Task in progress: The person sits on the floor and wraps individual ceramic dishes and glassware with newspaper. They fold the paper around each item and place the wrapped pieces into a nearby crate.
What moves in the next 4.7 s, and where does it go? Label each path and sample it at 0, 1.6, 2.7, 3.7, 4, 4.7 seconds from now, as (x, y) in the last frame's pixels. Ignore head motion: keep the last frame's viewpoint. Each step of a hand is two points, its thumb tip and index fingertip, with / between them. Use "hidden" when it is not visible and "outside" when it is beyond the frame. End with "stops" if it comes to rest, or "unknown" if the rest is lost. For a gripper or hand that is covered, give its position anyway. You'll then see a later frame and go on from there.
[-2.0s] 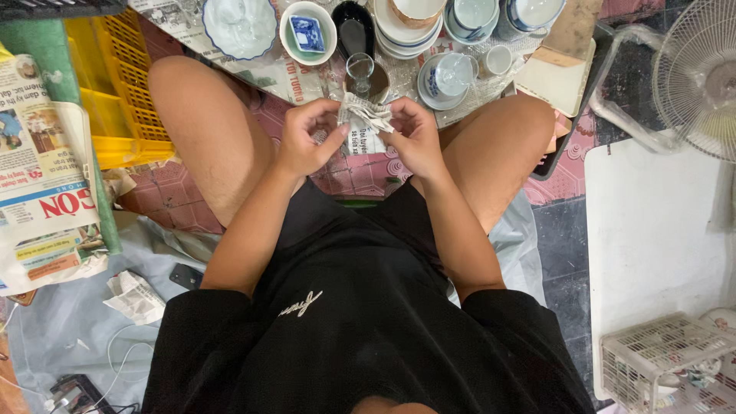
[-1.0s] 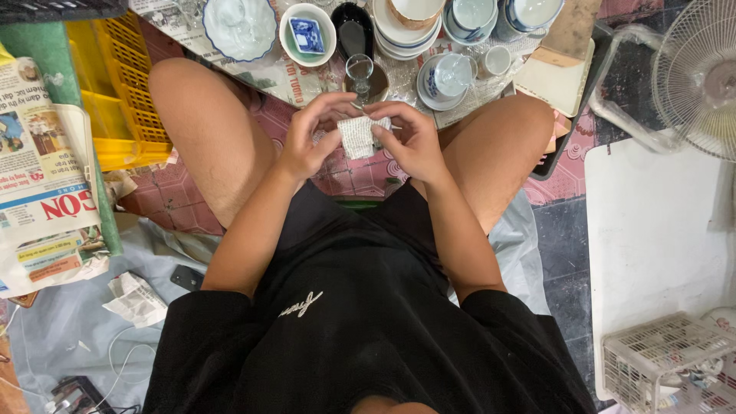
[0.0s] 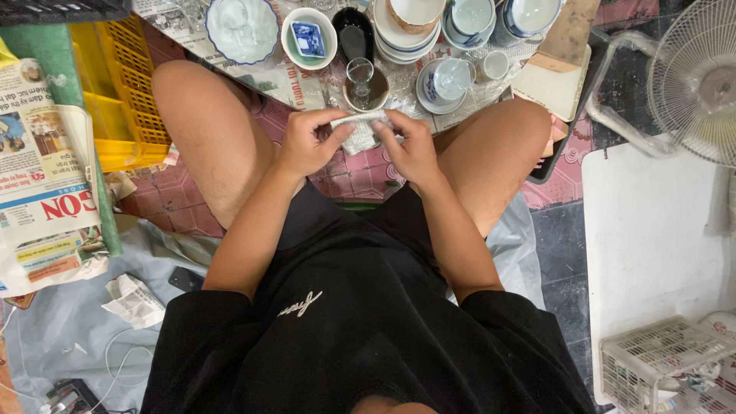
newspaper sheet with blue panel and yellow photo: hidden outside outside outside outside (411, 40)
right hand: (374, 124)/(373, 122) (304, 163)/(294, 118) outside (423, 51)/(400, 45) (426, 78)/(467, 4) (454, 79)/(483, 6)

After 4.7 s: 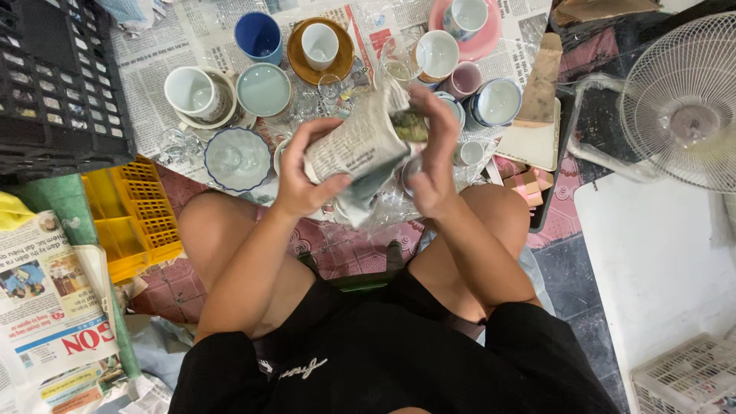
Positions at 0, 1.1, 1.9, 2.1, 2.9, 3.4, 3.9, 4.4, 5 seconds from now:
newspaper sheet with blue panel and yellow photo: (362, 149) (352, 151) (355, 179) (361, 175) (357, 149) (357, 208) (352, 238) (336, 222) (341, 229)
tall clear glass: (405, 124) (398, 152) outside outside (374, 19) (374, 19) (374, 19) hidden hidden
left hand: (348, 179)/(336, 121) (304, 141)/(322, 126) (313, 132)/(311, 115) (328, 138)/(331, 121) (323, 112)/(326, 104) (343, 148)/(357, 140) (318, 197)/(309, 172) (294, 181)/(287, 174) (287, 199)/(299, 190)
right hand: (406, 166)/(419, 106) (379, 180)/(389, 159) outside outside unknown

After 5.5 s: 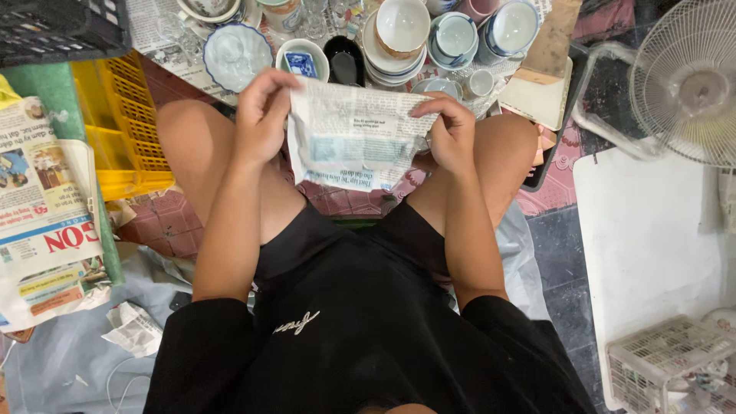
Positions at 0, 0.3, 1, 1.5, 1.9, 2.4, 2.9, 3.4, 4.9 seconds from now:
newspaper sheet with blue panel and yellow photo: (357, 133) (365, 123) (360, 117) (361, 117) (351, 166) (354, 157) (367, 158) (368, 168) (363, 117)
left hand: (291, 91)/(299, 88) (315, 88)/(317, 76) (324, 102)/(307, 59) (308, 87)/(300, 70) (352, 136)/(345, 124) (352, 128)/(347, 122) (339, 128)/(333, 118) (358, 153)/(354, 141) (332, 106)/(335, 92)
right hand: (437, 120)/(419, 114) (441, 118)/(421, 100) (401, 114)/(412, 85) (403, 111)/(427, 72) (372, 145)/(373, 119) (385, 118)/(383, 111) (408, 113)/(409, 105) (398, 120)/(398, 112) (394, 111)/(392, 99)

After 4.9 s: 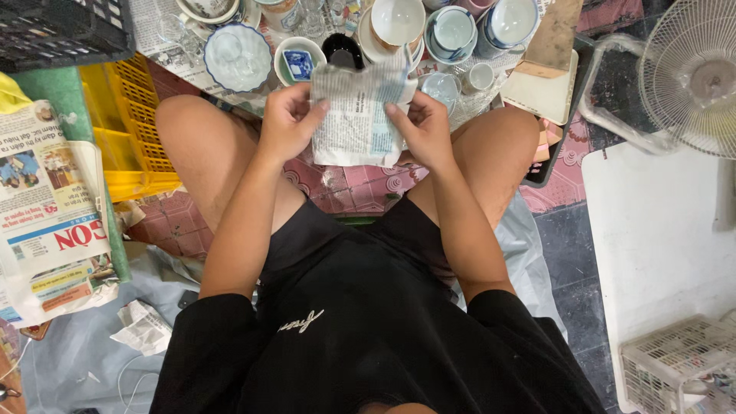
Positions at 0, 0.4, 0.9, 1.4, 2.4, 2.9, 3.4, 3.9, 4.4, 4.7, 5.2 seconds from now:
newspaper sheet with blue panel and yellow photo: (358, 115) (356, 130) (354, 129) (356, 121) (360, 105) (356, 118) (360, 133) (359, 118) (352, 136) (354, 132) (357, 131)
left hand: (327, 105)/(329, 91) (316, 105)/(322, 101) (304, 105)/(317, 108) (314, 91)/(319, 88) (324, 109)/(323, 90) (309, 110)/(323, 111) (345, 132)/(338, 115) (350, 123)/(346, 108) (333, 124)/(341, 122) (331, 121)/(344, 122) (346, 124)/(341, 115)
right hand: (389, 108)/(387, 97) (400, 110)/(397, 106) (383, 119)/(387, 110) (383, 115)/(392, 84) (389, 113)/(388, 104) (400, 116)/(385, 113) (367, 133)/(370, 115) (366, 127)/(370, 121) (373, 123)/(361, 111) (366, 133)/(362, 116) (365, 138)/(364, 129)

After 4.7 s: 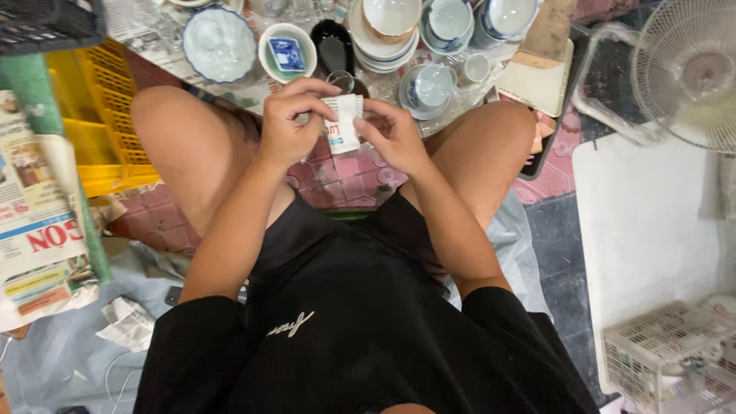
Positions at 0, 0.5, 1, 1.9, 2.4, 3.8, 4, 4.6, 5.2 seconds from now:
newspaper sheet with blue panel and yellow photo: (343, 123) (346, 122) (348, 141) (274, 152) outside hidden hidden hidden hidden
left hand: (318, 112)/(333, 114) (335, 115)/(329, 105) (333, 139)/(333, 126) (236, 157)/(231, 146) outside outside outside outside outside
right hand: (356, 124)/(351, 106) (354, 129)/(354, 120) (351, 161)/(350, 147) (312, 180)/(306, 138) (220, 196)/(206, 140) (245, 12)/outside outside outside outside

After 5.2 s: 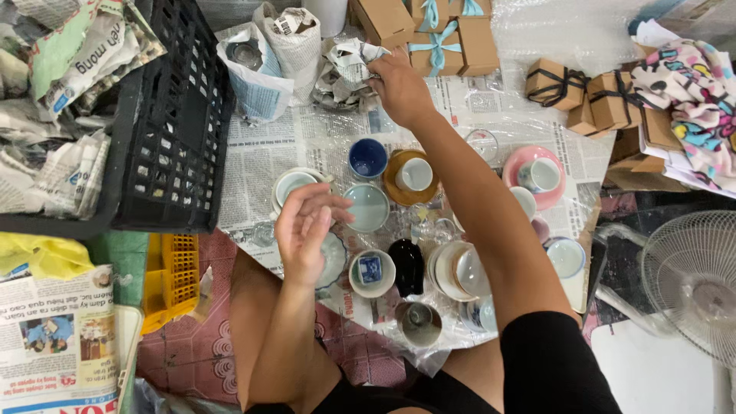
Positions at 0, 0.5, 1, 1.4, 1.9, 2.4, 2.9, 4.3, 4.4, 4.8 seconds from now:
crumpled newspaper bundle with small ceramic piece: (352, 61) (357, 253) (374, 374) (382, 393) (367, 398) (407, 405) outside outside outside outside
left hand: (325, 210)/(326, 187) (318, 294)/(333, 247) (335, 344)/(370, 323) (346, 346)/(383, 336) (361, 347)/(389, 333) (364, 369)/(405, 343) (387, 376)/(413, 368) (399, 403)/(426, 390) (398, 409)/(424, 391) (394, 392)/(407, 365)
right hand: (371, 84)/(373, 76) (395, 291)/(388, 282) outside outside outside outside outside outside outside outside

